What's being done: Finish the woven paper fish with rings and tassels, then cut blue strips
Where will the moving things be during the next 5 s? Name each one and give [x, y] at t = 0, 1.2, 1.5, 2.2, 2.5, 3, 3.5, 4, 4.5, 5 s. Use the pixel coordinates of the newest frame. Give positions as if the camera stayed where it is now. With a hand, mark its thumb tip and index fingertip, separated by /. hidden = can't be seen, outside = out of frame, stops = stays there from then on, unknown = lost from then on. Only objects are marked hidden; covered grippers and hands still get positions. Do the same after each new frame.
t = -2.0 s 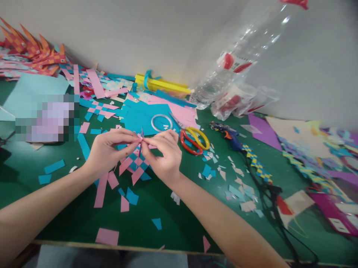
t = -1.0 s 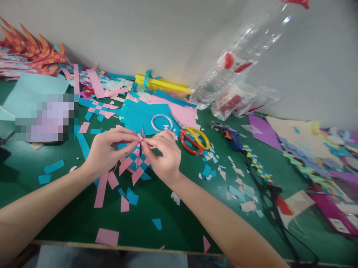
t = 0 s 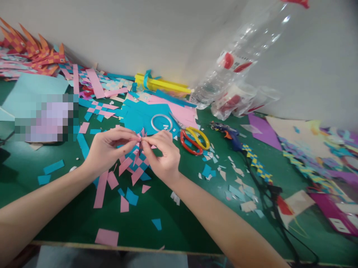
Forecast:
right hand: [144, 141]/[139, 144] [145, 140]/[139, 144] [143, 141]/[140, 145] [144, 142]/[140, 147] [144, 142]/[141, 147] [143, 142]/[141, 149] stops

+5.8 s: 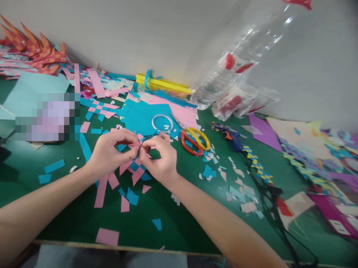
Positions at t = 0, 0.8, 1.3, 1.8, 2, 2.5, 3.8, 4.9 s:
left hand: [137, 148]/[139, 149] [137, 149]/[138, 149] [140, 145]/[141, 145] [138, 144]/[138, 145] [139, 145]/[138, 146] [138, 142]/[137, 145] [136, 135]/[134, 138] [136, 135]/[136, 138]
right hand: [143, 147]/[142, 153] [143, 149]/[145, 156] [144, 145]/[144, 152] [142, 143]/[142, 151] [141, 146]/[142, 153] [143, 146]/[144, 153] [166, 127]/[162, 126] [144, 138]/[146, 137]

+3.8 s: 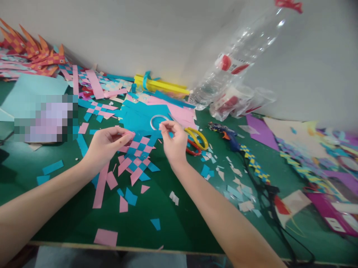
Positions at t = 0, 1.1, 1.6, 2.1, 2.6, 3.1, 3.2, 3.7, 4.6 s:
pink and blue woven paper piece: [138, 144] [137, 145] [137, 142] [140, 132] [138, 137] [137, 134] [137, 134] [135, 135] [135, 137]
left hand: [134, 135]/[132, 139] [134, 135]/[134, 139] [135, 140]/[134, 140] [131, 136]/[126, 120] [124, 129]/[127, 126] [132, 133]/[128, 132] [131, 132]/[126, 135] [117, 126]/[127, 127] [135, 142]/[134, 132]
right hand: [164, 128]/[160, 126] [142, 138]/[144, 138] [139, 142]/[140, 137] [150, 136]/[146, 136] [147, 142]/[141, 143] [144, 146]/[139, 149] [144, 146]/[139, 148] [145, 147]/[140, 149] [147, 141]/[148, 143]

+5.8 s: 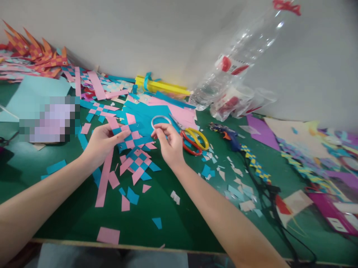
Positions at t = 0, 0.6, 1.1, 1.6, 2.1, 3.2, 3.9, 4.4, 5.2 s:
pink and blue woven paper piece: [131, 135] [129, 136] [107, 114] [117, 117] [121, 121] [131, 138] [134, 143] [140, 141] [153, 126]
left hand: [131, 131]/[130, 131] [130, 129]/[127, 134] [111, 113]/[109, 116] [121, 123]/[114, 116] [119, 121]/[116, 118] [129, 130]/[127, 121] [130, 132]/[129, 126] [133, 136]/[131, 128] [133, 138]/[133, 134]
right hand: [158, 130]/[154, 128] [160, 127]/[154, 132] [145, 139]/[147, 132] [137, 149]/[141, 135] [137, 149]/[142, 127] [142, 140]/[142, 142] [147, 138]/[144, 142] [146, 135]/[147, 139] [164, 125]/[164, 127]

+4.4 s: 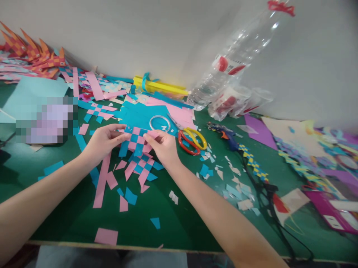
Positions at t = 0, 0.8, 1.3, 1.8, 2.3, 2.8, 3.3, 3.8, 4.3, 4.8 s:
pink and blue woven paper piece: [138, 141] [150, 126] [156, 121] stops
pink and blue woven paper piece: [97, 110] [97, 110] [97, 110] [97, 110] [97, 110] [100, 111] [101, 112] [102, 110] hidden [164, 116]
left hand: [131, 136]/[129, 128] [130, 139]/[131, 134] [128, 141]/[127, 141] [106, 124]/[97, 108] [95, 121]/[91, 107] [96, 121]/[91, 107] [92, 120]/[92, 108] [90, 115]/[94, 105] [115, 128]/[123, 130] [117, 130]/[127, 128]
right hand: [144, 135]/[145, 139] [161, 125]/[162, 127] [165, 126]/[171, 120] [160, 132]/[164, 121] [163, 131]/[166, 121] [163, 130]/[166, 122] [165, 129]/[169, 119] [166, 128]/[170, 117] [149, 129]/[153, 113] [166, 117]/[168, 118]

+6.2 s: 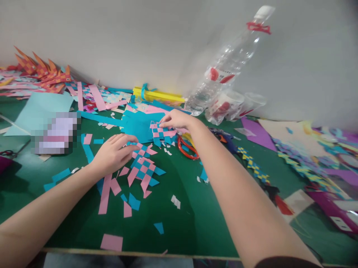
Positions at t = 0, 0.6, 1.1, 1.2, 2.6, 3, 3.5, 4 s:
pink and blue woven paper piece: [155, 127] [150, 135] [135, 141] [136, 140] [129, 140] stops
pink and blue woven paper piece: [160, 132] [155, 130] [141, 136] [141, 135] [133, 134] [146, 128] [139, 151] [136, 149]
left hand: [131, 149]/[138, 150] [126, 136]/[133, 130] [105, 125]/[102, 114] [98, 125]/[93, 113] [124, 136]/[123, 141] [117, 132]/[117, 134] [122, 135]/[121, 131] [125, 137]/[123, 137]
right hand: [160, 129]/[162, 128] [155, 125]/[156, 125] [143, 130]/[144, 130] [144, 131]/[145, 130] [136, 128]/[138, 129] [151, 125]/[151, 126] [143, 143]/[145, 144] [142, 146]/[143, 146]

